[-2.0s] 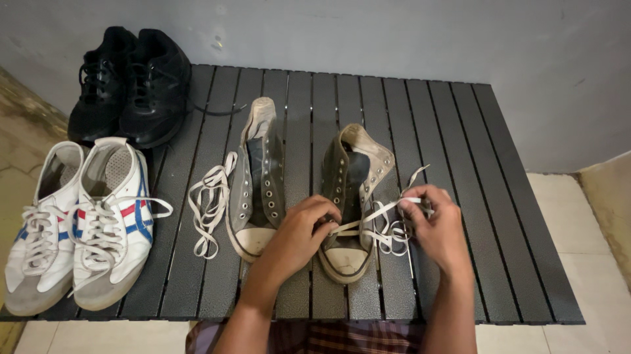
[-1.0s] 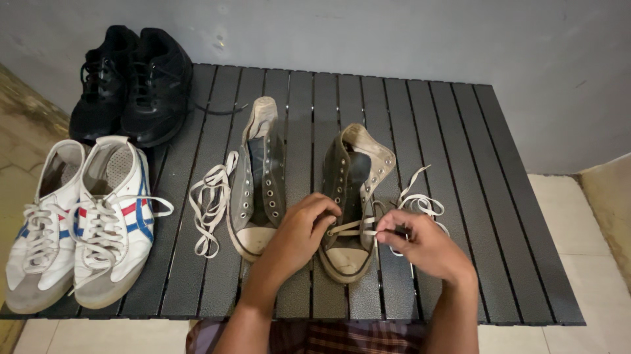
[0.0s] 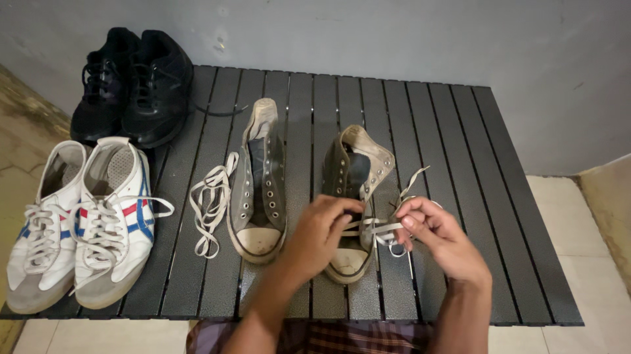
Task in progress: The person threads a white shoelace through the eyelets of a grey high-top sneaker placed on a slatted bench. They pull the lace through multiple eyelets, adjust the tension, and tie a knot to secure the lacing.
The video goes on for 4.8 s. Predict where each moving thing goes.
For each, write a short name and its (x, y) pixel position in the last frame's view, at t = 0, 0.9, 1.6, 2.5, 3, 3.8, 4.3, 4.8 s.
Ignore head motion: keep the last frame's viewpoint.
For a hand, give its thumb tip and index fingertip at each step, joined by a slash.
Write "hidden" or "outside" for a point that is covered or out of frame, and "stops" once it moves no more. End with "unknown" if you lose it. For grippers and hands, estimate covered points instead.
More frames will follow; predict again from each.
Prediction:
white shoelace: (391, 226) (401, 224) (401, 213) (384, 201) (388, 206) (399, 213) (379, 208) (390, 211)
left hand: (350, 218)/(362, 211) (375, 242)/(373, 227) (372, 230)/(370, 224) (372, 222)/(368, 224) (376, 232)/(372, 233) (383, 242)/(379, 222) (377, 217)/(372, 204) (386, 234)/(383, 238)
right hand: (403, 218)/(395, 220) (426, 212)/(422, 213) (393, 243)/(383, 244) (373, 213)/(367, 207) (393, 192)/(392, 191) (410, 185)/(409, 183) (378, 197)/(376, 197) (396, 191)/(393, 189)

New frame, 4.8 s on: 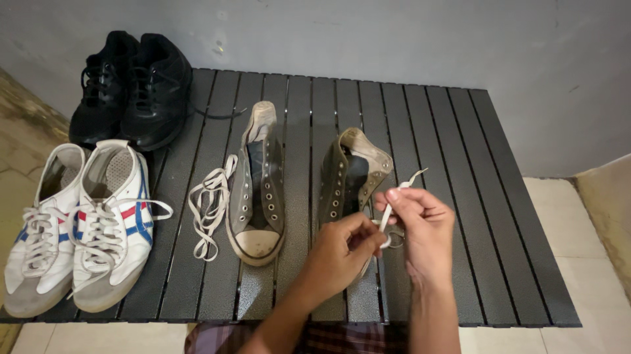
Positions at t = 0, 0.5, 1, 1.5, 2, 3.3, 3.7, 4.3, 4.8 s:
white shoelace: (386, 214) (399, 229) (396, 229) (377, 213) (385, 220) (383, 229) (374, 211) (379, 221) (384, 228)
left hand: (383, 237)/(380, 241) (385, 281)/(375, 282) (393, 289)/(384, 268) (378, 224)/(370, 215) (383, 239)/(379, 243) (379, 231)/(372, 202) (374, 219)/(370, 206) (369, 236)/(369, 241) (357, 250)/(358, 256)
right hand: (393, 194)/(389, 192) (410, 189)/(409, 187) (409, 189)/(407, 187) (378, 199)/(375, 202) (393, 193)/(391, 192) (402, 189)/(400, 189) (386, 192)/(384, 190) (407, 188)/(408, 187) (445, 185)/(445, 185)

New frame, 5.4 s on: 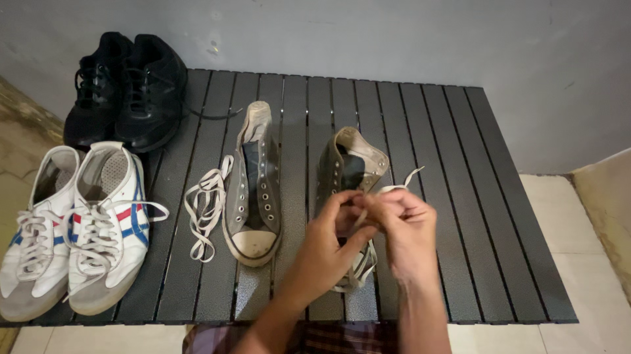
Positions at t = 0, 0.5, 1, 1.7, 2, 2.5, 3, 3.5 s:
white shoelace: (363, 218) (367, 236) (375, 222) (379, 226) (379, 228) (376, 222) (380, 218) (387, 229)
left hand: (374, 228)/(363, 198) (355, 223)/(364, 214) (368, 244)/(369, 252) (354, 254)/(355, 264) (353, 259)/(354, 268) (379, 221)/(372, 204) (376, 227)/(379, 232) (375, 253)/(372, 259)
right hand: (369, 202)/(370, 205) (365, 201)/(364, 203) (395, 191)/(392, 192) (424, 184)/(420, 182) (431, 182)/(427, 182) (381, 197)/(380, 196) (391, 196)/(388, 194) (412, 189)/(408, 187)

